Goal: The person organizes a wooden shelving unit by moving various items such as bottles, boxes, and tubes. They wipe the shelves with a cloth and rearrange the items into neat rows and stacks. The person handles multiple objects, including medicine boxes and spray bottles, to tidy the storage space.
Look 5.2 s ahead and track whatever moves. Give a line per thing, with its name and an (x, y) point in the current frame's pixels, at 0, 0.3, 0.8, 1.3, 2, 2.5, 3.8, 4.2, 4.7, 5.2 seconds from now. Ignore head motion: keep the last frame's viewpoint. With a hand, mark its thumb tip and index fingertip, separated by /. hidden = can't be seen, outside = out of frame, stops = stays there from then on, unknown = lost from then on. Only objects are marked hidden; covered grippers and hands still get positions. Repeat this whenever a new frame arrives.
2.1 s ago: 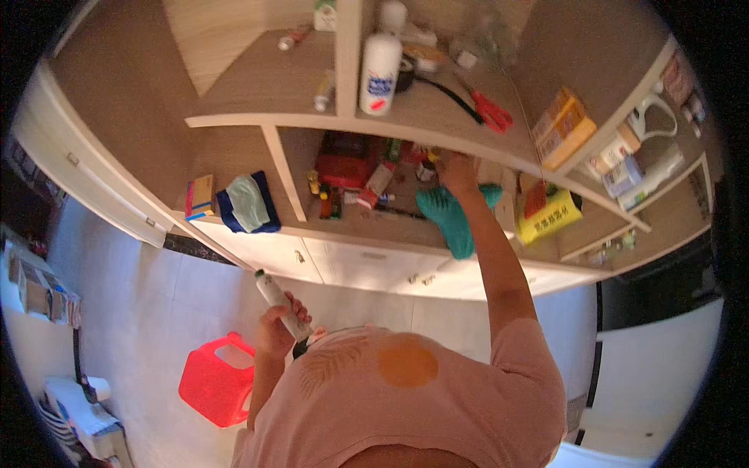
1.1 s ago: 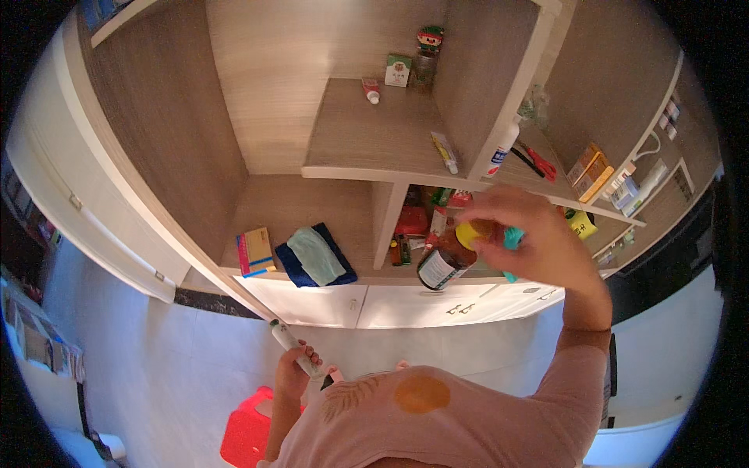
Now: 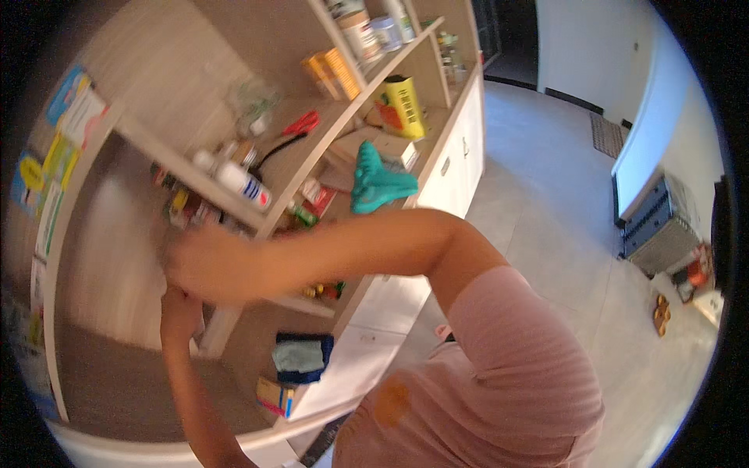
large white tube with black cap: (234, 338) (200, 270) (202, 284) stops
white spray bottle with green label: (399, 18) (399, 18) (395, 9) outside (382, 155) (120, 335) (135, 246) stops
left hand: (198, 283)/(182, 265) (201, 269)/(187, 260) (225, 283)/(208, 282) (352, 202)/(351, 195) (448, 192)/(405, 186) (154, 334)/(140, 328) (161, 260)/(150, 255) (186, 272)/(189, 253) (210, 314)/(196, 276) (200, 304)/(184, 291)
right hand: (200, 282)/(198, 274) (400, 204)/(408, 198) (394, 6)/(403, 2) (421, 7)/outside (407, 160)/(388, 139) (378, 309)/(366, 307) (408, 280)/(401, 279) (410, 288)/(400, 286) (404, 296)/(397, 295) (418, 288)/(412, 287)

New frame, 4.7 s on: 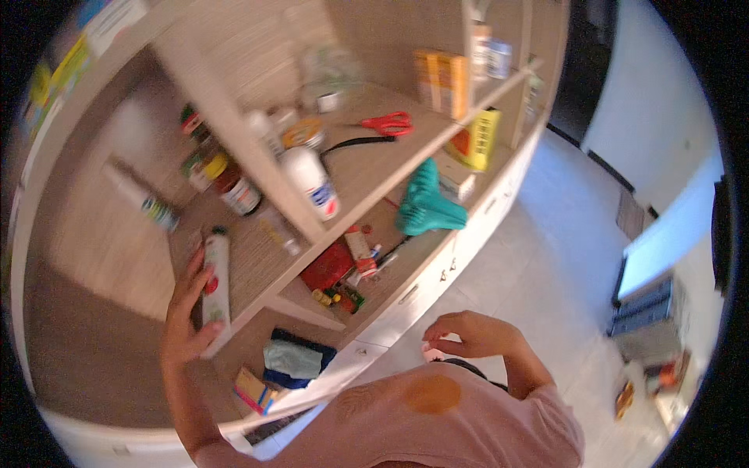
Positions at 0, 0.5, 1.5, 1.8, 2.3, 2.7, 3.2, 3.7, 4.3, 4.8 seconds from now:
brown bottle with yellow cap: (233, 186) (233, 186) (233, 186) (233, 186) (233, 186) (233, 186) (233, 186) (207, 173) (182, 194) (181, 192)
left hand: (221, 319)/(212, 268) (211, 305)/(192, 279) (383, 269)/(378, 252) (402, 282)/(402, 260) (430, 317)/(442, 296) (268, 384)/(263, 375) (199, 195)/(190, 172) (197, 149)/(191, 143) (179, 179)/(169, 173) (173, 190)/(163, 168)
right hand: (436, 346)/(429, 341) (449, 338)/(441, 334) (518, 264)/(509, 263) (527, 228)/(521, 226) (511, 222)/(504, 220) (495, 282)/(481, 275) (446, 339)/(435, 324) (465, 324)/(461, 309) stops

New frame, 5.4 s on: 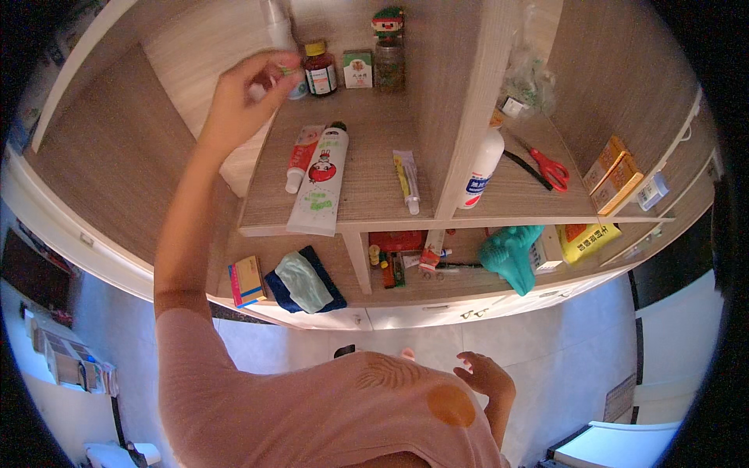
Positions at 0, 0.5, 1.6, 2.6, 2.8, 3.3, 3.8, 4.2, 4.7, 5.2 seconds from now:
large white tube with black cap: (322, 177) (330, 171) (361, 155) (361, 155) (361, 155) (352, 196) (156, 237) (145, 238) (152, 241) (155, 250)
small red tube with white cap: (301, 157) (301, 157) (319, 122) (349, 130) (355, 125) (355, 125) (355, 125) (355, 125) (378, 116) (380, 112)
small yellow and white tube: (406, 180) (406, 180) (406, 180) (406, 180) (406, 180) (406, 180) (398, 170) (392, 162) (398, 143) (402, 128)
left hand: (301, 93)/(299, 60) (317, 233)/(343, 182) (316, 142)/(330, 120) (339, 155)/(366, 121) (358, 219)/(392, 175) (326, 256)/(361, 237) (165, 283)/(160, 256) (148, 272)/(143, 249) (152, 272)/(149, 250) (160, 280)/(157, 260)
right hand: (456, 371)/(462, 359) (444, 362)/(447, 346) (444, 368)/(449, 352) (445, 368)/(449, 353) (445, 369)/(450, 354) (438, 331)/(430, 317) (345, 144)/(356, 146) (383, 203)/(382, 163) (371, 145)/(382, 128) (375, 136)/(382, 118)

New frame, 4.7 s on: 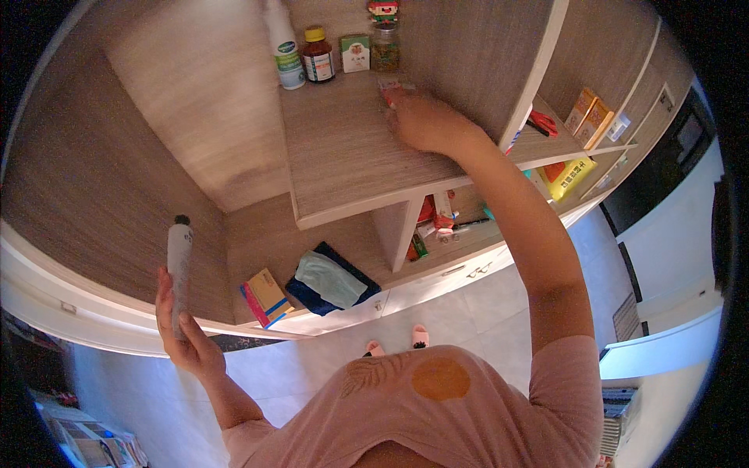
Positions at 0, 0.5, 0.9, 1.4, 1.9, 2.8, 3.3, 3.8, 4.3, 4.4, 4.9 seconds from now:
large white tube with black cap: (179, 269) (182, 282) (263, 300) (352, 327) (392, 318) (476, 229) (472, 213) (477, 203) hidden hidden hidden
small yellow and white tube: (427, 113) (420, 100) (415, 92) stops
long red and white box: (444, 214) (444, 214) (444, 214) (444, 214) (444, 214) (435, 207) (428, 204) (438, 207) (421, 295) (387, 243) (356, 105)
left hand: (178, 313)/(168, 286) (186, 320)/(177, 297) (265, 334)/(266, 319) (361, 345)/(359, 331) (396, 339)/(383, 327) (427, 224)/(429, 230) (425, 220)/(425, 224) (437, 210)/(435, 207) (361, 384)/(347, 318) (326, 340)/(304, 272) (356, 109)/(359, 112)
right hand: (391, 120)/(393, 105) (390, 113)/(388, 96) (387, 273)/(373, 248) (368, 340)/(354, 307) (394, 346)/(381, 305) (476, 244)/(473, 219) (475, 224)/(480, 218) (482, 222)/(489, 210) (448, 210)/(441, 202) (448, 212)/(443, 206) (450, 216)/(448, 212)

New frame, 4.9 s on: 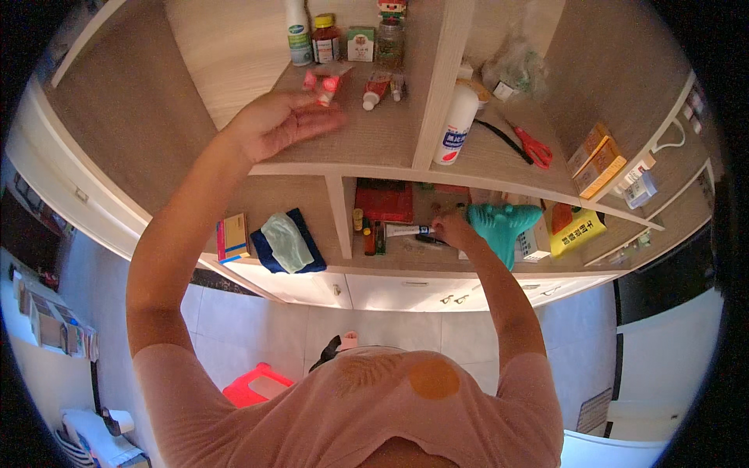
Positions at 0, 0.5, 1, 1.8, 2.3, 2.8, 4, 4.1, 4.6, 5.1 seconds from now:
long red and white box: (323, 87) (338, 95) (345, 99) stops
slim white tube with blue band: (408, 230) (410, 229) (431, 277) (312, 92) (323, 93) stops
yellow, pink and blue amoxicillin box: (233, 238) (233, 238) (233, 238) (233, 238) (233, 238) (233, 238) (222, 230) (217, 237) (240, 233) (224, 257)
left hand: (315, 88)/(327, 94) (333, 118)/(334, 92) (388, 310)/(416, 276) (296, 104)/(311, 88) (287, 100)/(298, 80) (236, 332)/(237, 325) (213, 285)/(222, 275) (200, 274)/(221, 262) (219, 256)/(232, 246) (189, 267)/(199, 252)
right hand: (434, 231)/(434, 227) (434, 230)/(435, 226) (450, 292)/(457, 280) (415, 341)/(411, 334) (429, 351)/(426, 344) (374, 335)/(372, 331) (238, 237)/(243, 219) (234, 258)/(234, 231) (253, 274)/(239, 256) (251, 238)/(253, 223)

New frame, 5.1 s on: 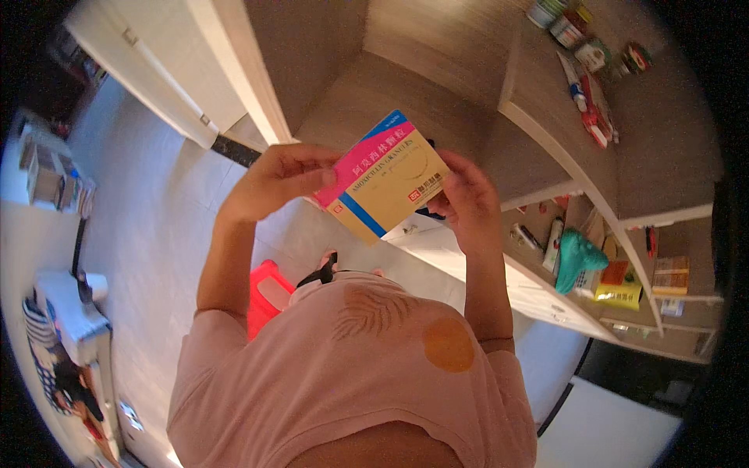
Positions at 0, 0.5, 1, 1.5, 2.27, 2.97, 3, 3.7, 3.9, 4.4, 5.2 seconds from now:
yellow, pink and blue amoxicillin box: (382, 177) (313, 114) (281, 124) (267, 139) (305, 202) (263, 179) (261, 179) (231, 190) (230, 194) (252, 186) (269, 181)
left hand: (330, 173)/(343, 154) (307, 197)/(249, 104) (307, 224)/(243, 130) (278, 180)/(223, 130) (294, 244)/(297, 175) (275, 206)/(225, 173) (272, 204)/(223, 175) (253, 216)/(199, 189) (249, 211)/(201, 189) (264, 208)/(220, 183) (276, 207)/(233, 179)
right hand: (445, 178)/(437, 154) (391, 146)/(378, 132) (330, 175)/(299, 177) (349, 165)/(343, 119) (331, 191)/(306, 104) (310, 173)/(274, 140) (309, 174)/(273, 139) (277, 173)/(238, 148) (274, 179)/(232, 156) (293, 187)/(260, 155) (311, 186)/(284, 150)

